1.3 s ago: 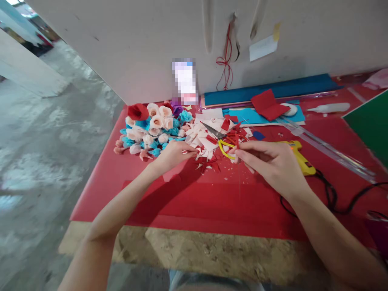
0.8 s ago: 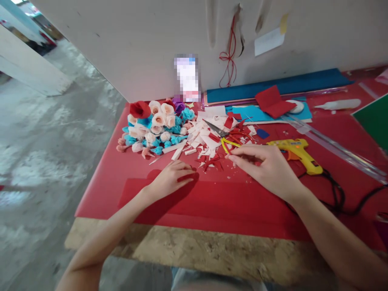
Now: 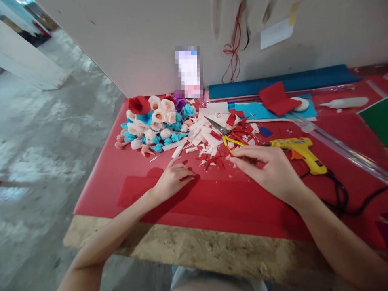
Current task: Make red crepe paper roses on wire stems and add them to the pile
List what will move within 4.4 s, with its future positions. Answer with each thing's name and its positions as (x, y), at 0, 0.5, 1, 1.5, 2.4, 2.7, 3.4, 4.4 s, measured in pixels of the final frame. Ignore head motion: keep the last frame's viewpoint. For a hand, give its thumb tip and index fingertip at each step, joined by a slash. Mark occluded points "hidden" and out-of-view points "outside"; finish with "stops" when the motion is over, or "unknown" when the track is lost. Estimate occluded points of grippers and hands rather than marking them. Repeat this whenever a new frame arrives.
red crepe paper rosebud on wire stem: (231, 152) (231, 157) (235, 160) (238, 152) (256, 155) (253, 156) (254, 156) (248, 158)
red crepe paper petal: (192, 177) (196, 171) (226, 159) (197, 172) (237, 139) (240, 148) (241, 155) (235, 157)
left hand: (194, 177)/(195, 178) (192, 170)/(192, 171) (219, 155)/(227, 149) (184, 179)/(202, 175) (235, 139)/(248, 144) (238, 148)/(251, 158) (245, 161)/(258, 153) (245, 161)/(256, 157)
right hand: (233, 159)/(232, 163) (233, 161)/(230, 166) (237, 165)/(232, 171) (242, 160)/(240, 166) (250, 161)/(244, 173) (247, 163)/(247, 182) (247, 164)/(248, 177) (246, 169)/(247, 175)

